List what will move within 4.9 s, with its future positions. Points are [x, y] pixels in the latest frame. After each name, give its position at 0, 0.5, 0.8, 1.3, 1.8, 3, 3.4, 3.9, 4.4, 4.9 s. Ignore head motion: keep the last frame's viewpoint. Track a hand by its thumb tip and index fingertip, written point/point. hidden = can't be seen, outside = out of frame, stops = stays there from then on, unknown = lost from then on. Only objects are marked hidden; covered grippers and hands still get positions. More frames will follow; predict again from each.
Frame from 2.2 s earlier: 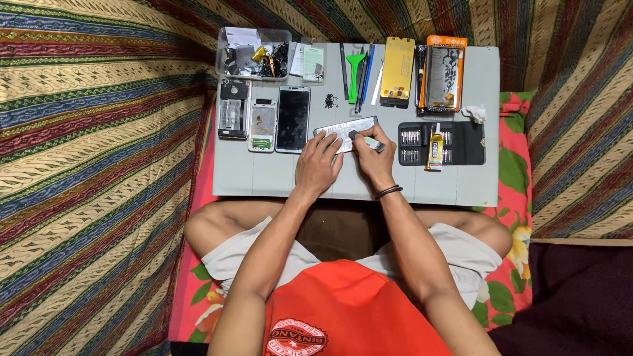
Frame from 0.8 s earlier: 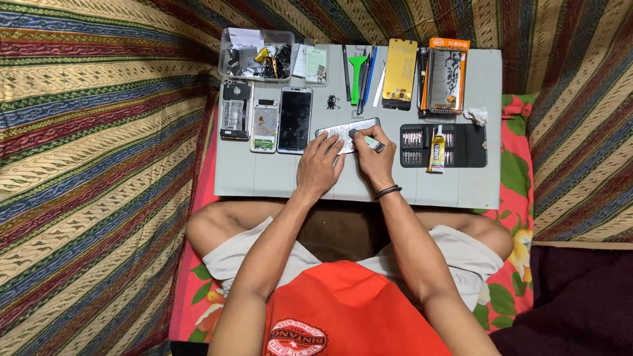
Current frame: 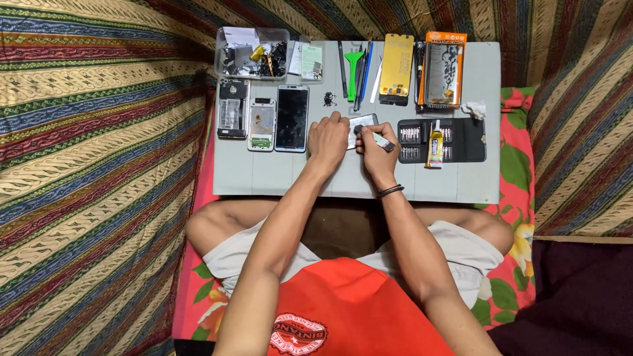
right hand: [365, 130]/[364, 131] [365, 130]/[364, 132] [361, 131]/[364, 131] [362, 133]/[364, 131] [363, 133]/[364, 131] [352, 138]/[359, 135] [351, 138]/[358, 135] [351, 137]/[357, 134] [362, 133]/[367, 132] [361, 133]/[366, 131]

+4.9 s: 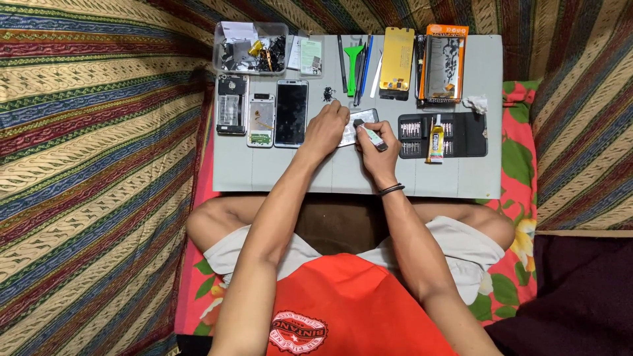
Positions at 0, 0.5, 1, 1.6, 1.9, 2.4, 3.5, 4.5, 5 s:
left hand: [344, 117]/[342, 121] [343, 115]/[341, 119] [328, 100]/[321, 104] [337, 129]/[336, 120] stops
right hand: [360, 129]/[365, 127] [354, 132]/[361, 129] [352, 133]/[359, 131] [351, 132]/[355, 132] stops

